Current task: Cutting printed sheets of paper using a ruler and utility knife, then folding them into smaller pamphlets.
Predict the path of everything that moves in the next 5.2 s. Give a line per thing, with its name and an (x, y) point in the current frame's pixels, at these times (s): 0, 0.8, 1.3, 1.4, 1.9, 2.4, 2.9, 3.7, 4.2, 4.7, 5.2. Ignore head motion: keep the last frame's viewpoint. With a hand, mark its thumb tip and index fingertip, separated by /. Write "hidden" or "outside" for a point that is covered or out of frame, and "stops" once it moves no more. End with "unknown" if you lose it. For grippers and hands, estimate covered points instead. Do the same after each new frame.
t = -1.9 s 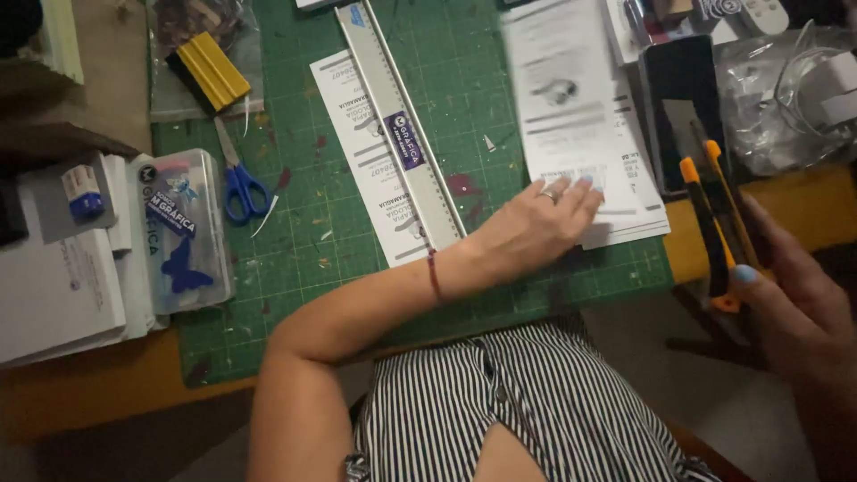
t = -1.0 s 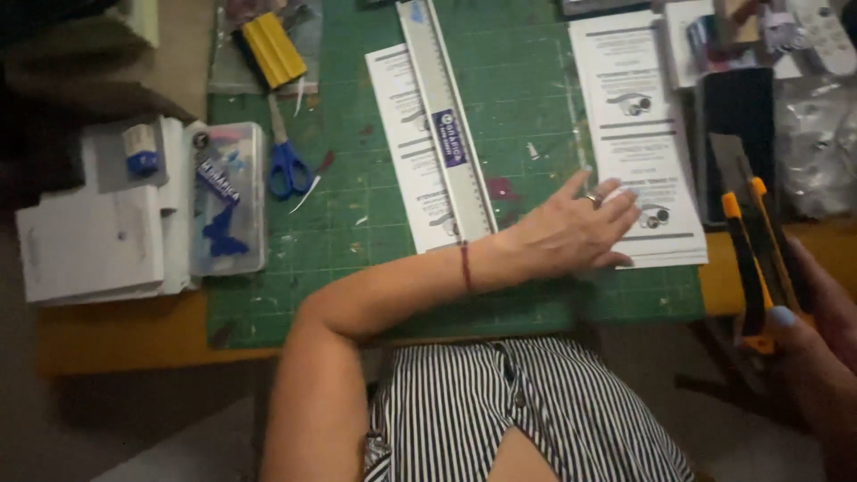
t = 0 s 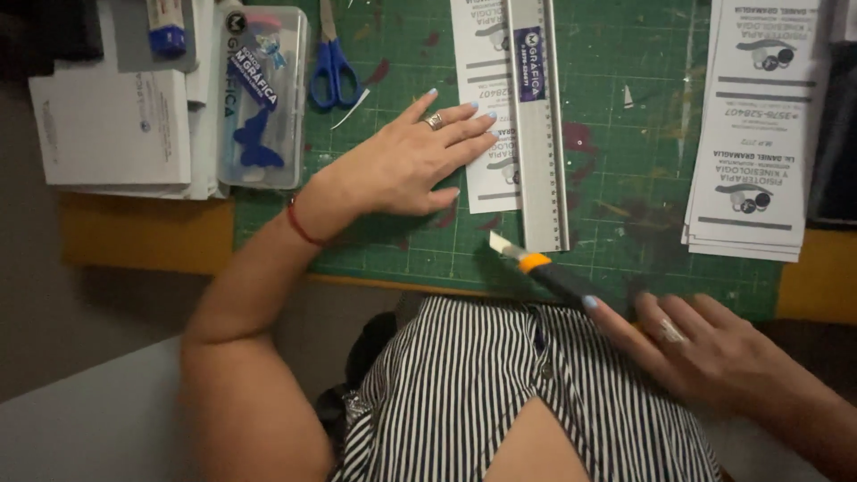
black and orange utility knife: (569, 285) (593, 249) (676, 197) (660, 197) (458, 160) (375, 97) (361, 104) stops
metal ruler with purple label: (532, 64) (532, 64) (532, 64) (532, 64) (532, 64) (532, 64) (532, 64) (497, 74) (400, 76) (398, 67) (398, 67)
printed paper strip: (491, 72) (487, 63) (440, 77) (427, 75) outside outside (785, 90) outside (706, 13) (636, 19) (603, 78)
left hand: (459, 195)/(496, 138) (472, 136)/(475, 150) (438, 153)/(441, 166) (407, 155)/(430, 150) (145, 25)/outside outside (618, 161)/(700, 120) (523, 101)/(526, 43) (422, 100)/(440, 43) (577, 80)/(592, 46) (595, 118)/(624, 94)
right hand: (646, 331)/(594, 307) (636, 302)/(632, 276) (713, 250)/(697, 221) (703, 247)/(685, 218) (522, 210)/(489, 176) (385, 140)/(354, 118) (820, 5)/(778, 2) outside outside (725, 31)/outside (617, 108)/(657, 34)

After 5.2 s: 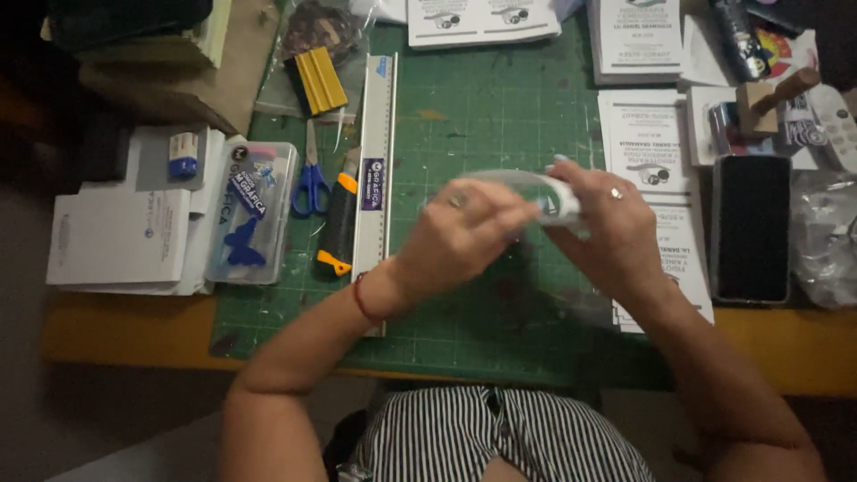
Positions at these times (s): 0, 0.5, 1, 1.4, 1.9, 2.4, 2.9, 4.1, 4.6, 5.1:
printed paper strip: (529, 194) (530, 199) (516, 203) (518, 204) (520, 199) (516, 199) (516, 200) (494, 180) (510, 211) (485, 187)
left hand: (520, 224)/(536, 208) (471, 213)/(477, 182) (457, 202)/(474, 190) (462, 207)/(476, 197) (454, 204)/(468, 182) (456, 200)/(465, 204) (459, 201)/(467, 206) (435, 180)/(443, 182) (453, 203)/(458, 203) (436, 187)/(434, 154)
right hand: (541, 216)/(555, 168) (546, 204)/(554, 175) (561, 192)/(549, 166) (556, 194)/(553, 177) (551, 202)/(555, 192) (551, 198)/(550, 179) (556, 193)/(548, 178) (551, 203)/(547, 220) (570, 188)/(564, 198) (667, 136)/(674, 134)

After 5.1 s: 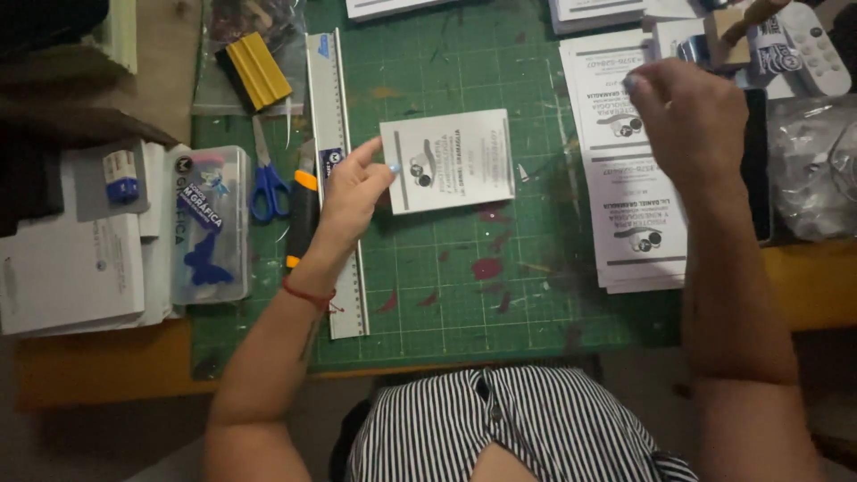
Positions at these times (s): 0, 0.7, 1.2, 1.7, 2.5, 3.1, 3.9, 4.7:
printed paper strip: (447, 161) (432, 160) (431, 168) (434, 168) (436, 168) (418, 166) stops
left hand: (394, 169)/(388, 132) (390, 165)/(361, 116) (462, 213)/(459, 165) (462, 222)/(466, 178) (461, 161)/(489, 114) (496, 193)/(497, 136) (497, 188)/(499, 127) (518, 189)/(525, 138)
right hand: (631, 78)/(639, 74) (603, 147)/(612, 79) (510, 175)/(489, 138) (499, 168)/(477, 141) (504, 177)/(477, 146) (573, 139)/(557, 105) (573, 130)/(594, 73) (581, 117)/(595, 71)

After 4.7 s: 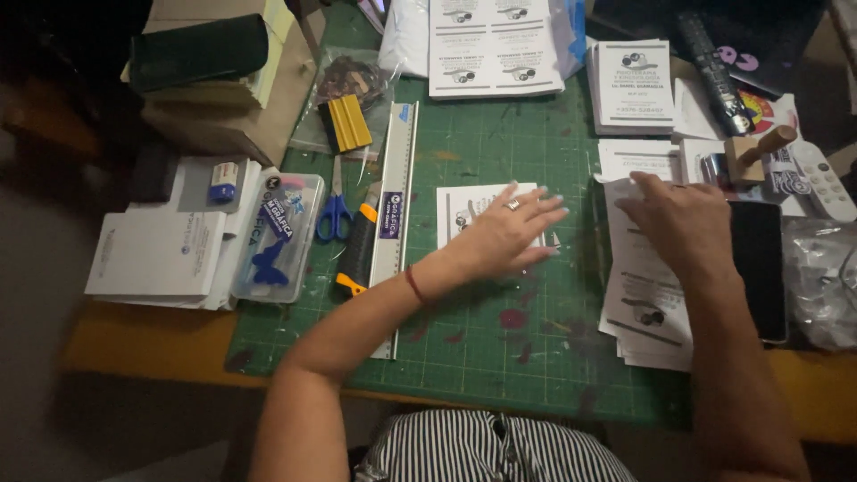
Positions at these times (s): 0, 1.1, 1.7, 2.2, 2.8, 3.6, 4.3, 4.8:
printed paper strip: (648, 241) (600, 235) (631, 207) (580, 214) (523, 245) stops
left hand: (557, 253)/(569, 212) (560, 236)/(564, 225) (552, 210)/(559, 178) (535, 215)/(542, 204) (473, 242)/(486, 233) (477, 243)/(478, 246) stops
right hand: (619, 204)/(633, 170) (612, 256)/(632, 161) (664, 202)/(714, 137) (605, 218)/(639, 150) (565, 260)/(560, 238) (576, 245)/(568, 227) stops

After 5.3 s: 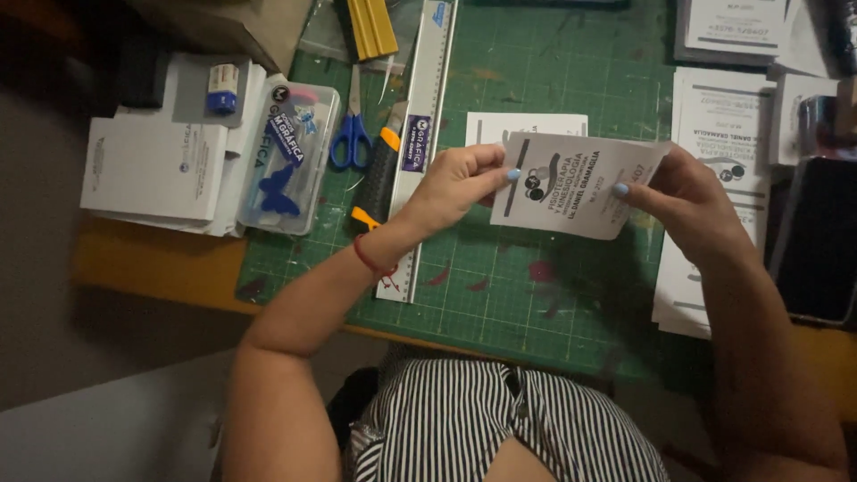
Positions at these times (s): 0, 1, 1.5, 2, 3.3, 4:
printed paper strip: (576, 185) (566, 180) (565, 176) (497, 297) (525, 296) (542, 159)
left hand: (514, 173)/(502, 190) (499, 159)/(512, 154) (508, 168)/(516, 147) (546, 238)/(548, 236) (519, 191)/(521, 204) (479, 130)/(486, 135)
right hand: (626, 190)/(627, 168) (639, 183)/(630, 185) (646, 185)/(631, 196) (559, 259)/(551, 269) (562, 245)/(573, 265) (607, 159)/(605, 132)

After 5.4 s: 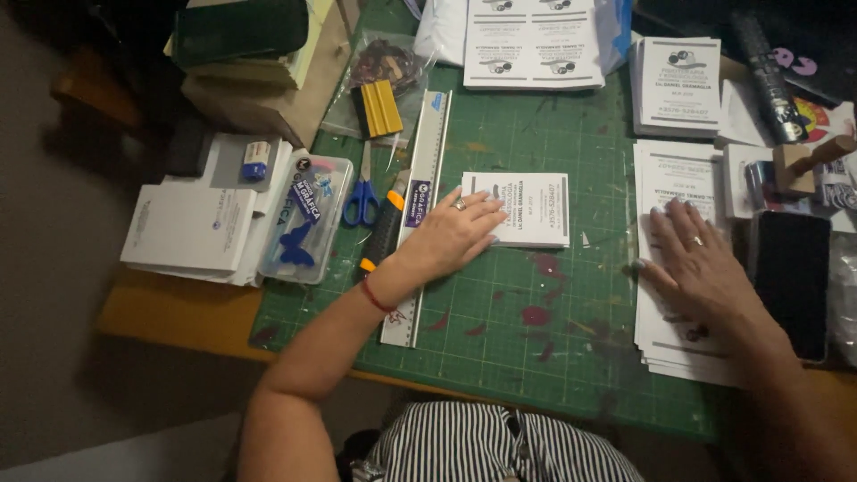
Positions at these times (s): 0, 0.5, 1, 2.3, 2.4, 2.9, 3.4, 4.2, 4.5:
printed paper strip: (683, 250) (683, 250) (679, 246) (589, 237) (585, 236) (561, 218) (565, 215) (567, 218) (554, 207)
left hand: (495, 241)/(509, 213) (495, 240)/(509, 215) (499, 242)/(514, 217) (552, 272)/(517, 179) (553, 273)/(521, 180) (526, 234)/(492, 185) (514, 226)/(510, 207) (523, 238)/(514, 223) (499, 207)/(497, 205)
right hand: (638, 263)/(655, 209) (639, 270)/(657, 217) (649, 269)/(660, 240) (652, 180)/(655, 156) (653, 182)/(653, 158) (632, 206)/(614, 179) (592, 225)/(586, 215) (584, 229)/(585, 226) (583, 237)/(577, 206)

